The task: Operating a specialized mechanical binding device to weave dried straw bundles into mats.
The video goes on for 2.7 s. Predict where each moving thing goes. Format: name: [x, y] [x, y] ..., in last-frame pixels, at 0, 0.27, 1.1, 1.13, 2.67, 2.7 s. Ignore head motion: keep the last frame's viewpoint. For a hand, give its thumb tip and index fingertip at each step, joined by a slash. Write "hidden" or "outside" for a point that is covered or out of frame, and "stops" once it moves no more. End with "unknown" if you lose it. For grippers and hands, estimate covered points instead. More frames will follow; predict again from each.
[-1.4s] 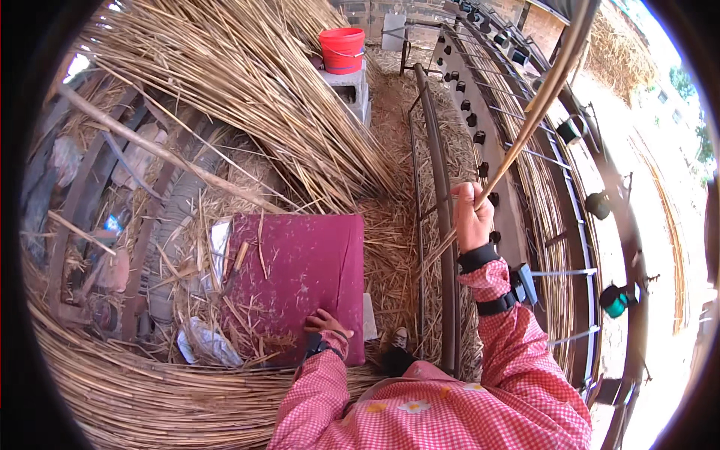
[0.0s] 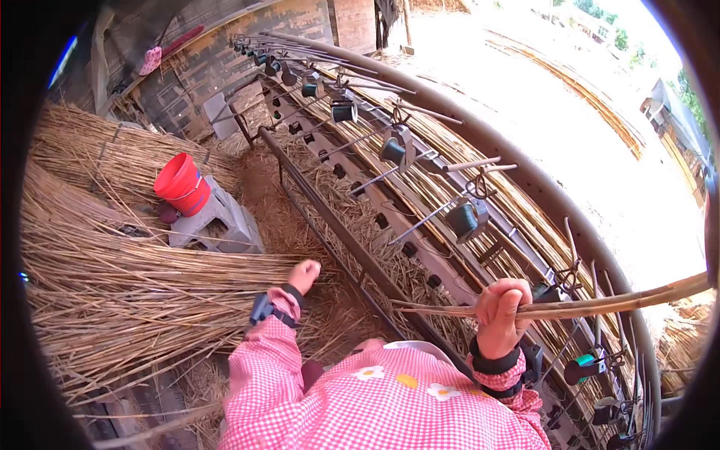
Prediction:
small bunch of long dried reed stalks: [585, 308] [580, 342] [448, 416] [447, 410] [380, 235] [381, 236]
left hand: [320, 283]/[320, 286] [313, 227]/[314, 227] [443, 367]/[463, 379] [443, 358]/[453, 376] [354, 171]/[358, 175] [354, 170]/[357, 175]
right hand: [515, 290]/[494, 287] [531, 326]/[508, 321] outside/[486, 449] outside/[489, 444] [407, 297]/[410, 286] [409, 303]/[412, 290]

